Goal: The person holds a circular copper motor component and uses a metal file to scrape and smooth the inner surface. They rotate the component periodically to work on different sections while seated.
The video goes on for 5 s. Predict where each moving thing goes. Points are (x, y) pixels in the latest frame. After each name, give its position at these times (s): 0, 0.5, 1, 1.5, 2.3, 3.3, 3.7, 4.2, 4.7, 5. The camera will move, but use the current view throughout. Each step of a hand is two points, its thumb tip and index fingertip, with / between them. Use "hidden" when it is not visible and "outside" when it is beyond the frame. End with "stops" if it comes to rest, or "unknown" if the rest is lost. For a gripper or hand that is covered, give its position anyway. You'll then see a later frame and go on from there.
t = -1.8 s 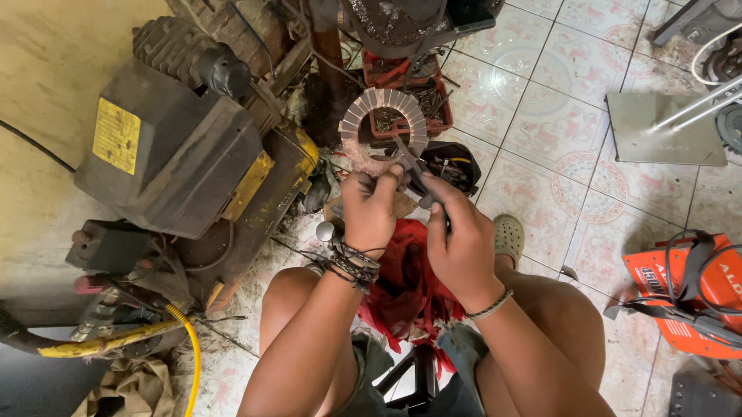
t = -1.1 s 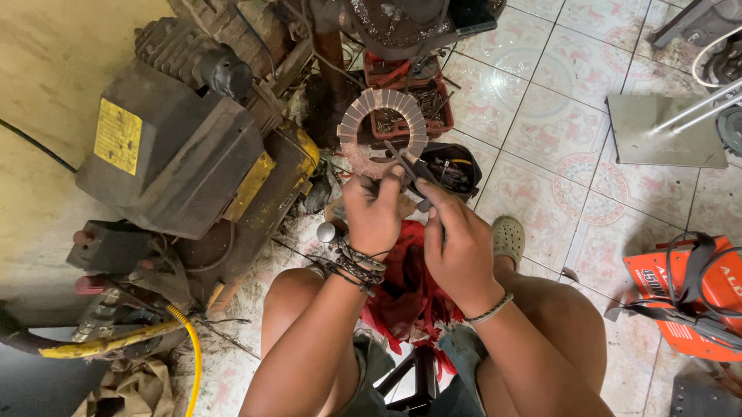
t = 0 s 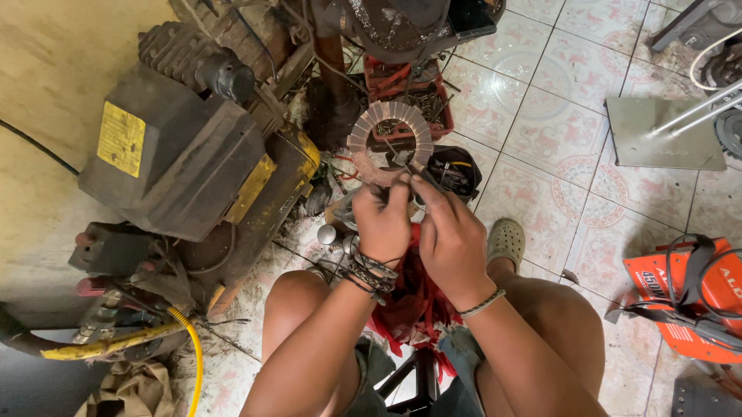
copper slotted ring: (390, 144) (387, 142) (360, 135) (370, 138) (364, 136) (349, 128) (357, 131) (371, 136) (393, 147) (392, 146)
thin metal file blade: (414, 176) (411, 174) (397, 176) (399, 174) (396, 174) (402, 178) (401, 178) (400, 173) stops
left hand: (402, 179)/(409, 198) (401, 177)/(408, 200) (381, 167)/(387, 192) (389, 169)/(396, 193) (383, 170)/(389, 198) (366, 161)/(376, 178) (371, 167)/(382, 181) (388, 174)/(395, 196) (399, 185)/(408, 206) (400, 183)/(405, 203)

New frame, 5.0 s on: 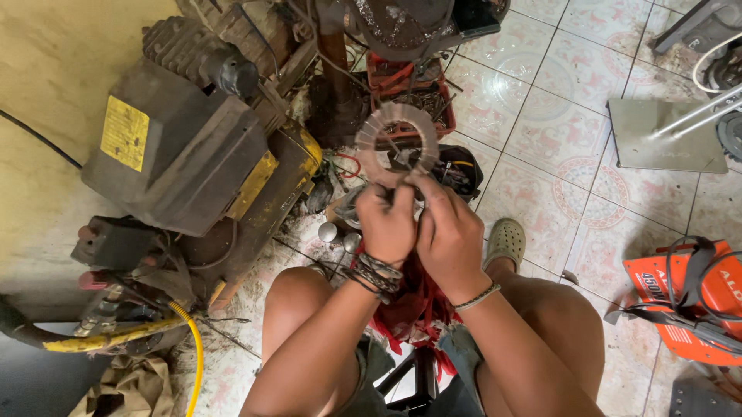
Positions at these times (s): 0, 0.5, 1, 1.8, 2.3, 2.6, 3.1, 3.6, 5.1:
copper slotted ring: (397, 145) (363, 132) (391, 131) (404, 136) (411, 134) (410, 137) (418, 162) (418, 160) (405, 151)
thin metal file blade: (407, 170) (405, 181) (458, 179) (432, 187) (448, 184) (441, 186) (439, 184) (485, 184) (521, 197)
left hand: (404, 183)/(409, 203) (381, 166)/(389, 188) (399, 173)/(405, 186) (413, 171)/(417, 184) (414, 171)/(420, 182) (419, 172)/(425, 180) (405, 182)/(410, 185) (418, 191)/(428, 200) (389, 172)/(397, 171)
right hand: (431, 198)/(410, 171) (429, 210)/(410, 185) (466, 200)/(461, 172) (449, 205)/(432, 178) (457, 203)/(448, 174) (455, 203)/(441, 175) (464, 203)/(442, 178) (484, 197)/(495, 165) (478, 180)/(460, 175)

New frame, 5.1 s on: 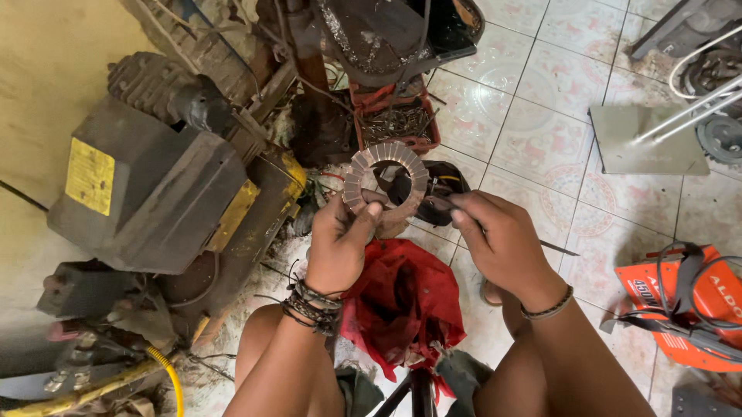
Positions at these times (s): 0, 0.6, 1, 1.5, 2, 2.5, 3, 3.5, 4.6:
copper slotted ring: (385, 183) (393, 183) (403, 186) (403, 188) stops
thin metal file blade: (501, 226) (513, 231) (519, 233) (521, 237) stops
left hand: (371, 205)/(379, 203) (384, 206)/(390, 202) (389, 206)/(396, 205) (388, 208)/(394, 206) (388, 207)/(395, 208) (388, 206)/(393, 204) (392, 207)/(396, 205) stops
right hand: (458, 210)/(440, 205) (453, 205)/(456, 224) (460, 207)/(461, 223) (456, 209)/(457, 225) (454, 212)/(456, 226) (453, 212)/(454, 226) (452, 214)/(455, 230) (448, 214)/(453, 230) (457, 204)/(458, 224)

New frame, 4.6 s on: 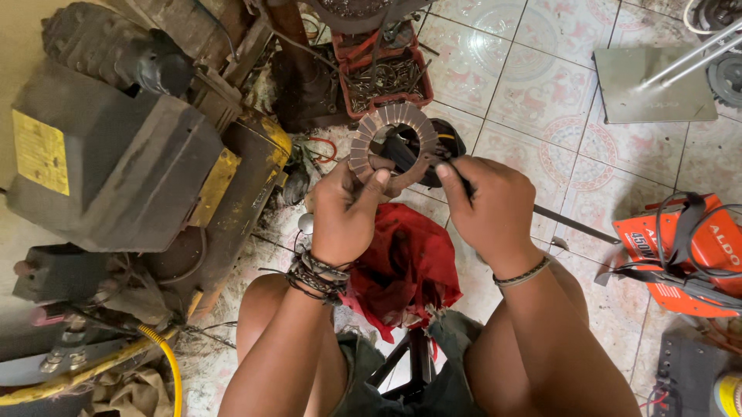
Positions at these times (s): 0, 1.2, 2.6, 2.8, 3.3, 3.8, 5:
copper slotted ring: (393, 148) (392, 149) (381, 141) stops
thin metal file blade: (522, 203) (517, 205) (516, 206) (515, 206) (515, 211) (507, 214) (503, 215)
right hand: (448, 163)/(450, 184) (442, 167)/(445, 191) (436, 170)/(440, 191) (435, 170)/(438, 191) (430, 178)/(437, 194) (425, 188)/(427, 198) (424, 183)/(424, 205)

